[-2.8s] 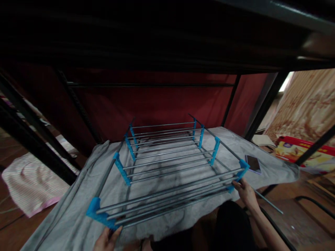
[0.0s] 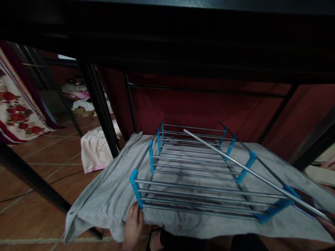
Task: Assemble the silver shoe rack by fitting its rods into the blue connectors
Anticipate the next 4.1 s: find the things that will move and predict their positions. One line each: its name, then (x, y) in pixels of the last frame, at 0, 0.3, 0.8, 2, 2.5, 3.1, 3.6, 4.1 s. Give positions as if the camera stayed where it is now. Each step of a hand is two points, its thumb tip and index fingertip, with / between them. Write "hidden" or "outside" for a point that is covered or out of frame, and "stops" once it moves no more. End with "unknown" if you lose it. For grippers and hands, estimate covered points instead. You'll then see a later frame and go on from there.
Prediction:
silver metal rod: hidden hidden (215, 159) hidden (193, 154) (193, 155) stops
left hand: (141, 211)/(143, 205) (140, 212)/(142, 206) (139, 212)/(141, 207) (139, 214)/(141, 205) (140, 213)/(140, 212) (119, 190)/(122, 185) (153, 162)/(162, 158) unknown

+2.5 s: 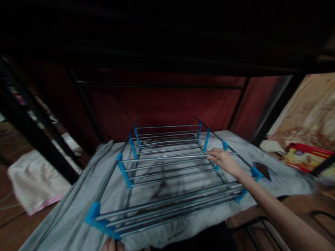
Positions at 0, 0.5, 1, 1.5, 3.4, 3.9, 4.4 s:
silver metal rod: (173, 158) (174, 157) (174, 162) (176, 158) (179, 150) (177, 151) (175, 153)
left hand: (120, 242)/(121, 239) (80, 231)/(86, 220) (124, 182)/(136, 173) unknown
right hand: (209, 157)/(206, 157) (208, 157)/(205, 157) (208, 159)/(206, 157) (208, 158)/(206, 157) (202, 162)/(198, 154) (240, 160)/(233, 153) (239, 162)/(236, 155)

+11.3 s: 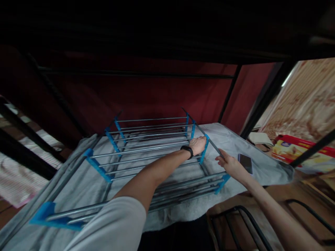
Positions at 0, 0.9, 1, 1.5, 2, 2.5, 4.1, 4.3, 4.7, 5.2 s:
right hand: (218, 157)/(216, 151) (219, 159)/(219, 153) (219, 158)/(218, 152) (218, 158)/(215, 151) (218, 158)/(216, 150) (218, 158)/(216, 150) (225, 168)/(221, 161) unknown

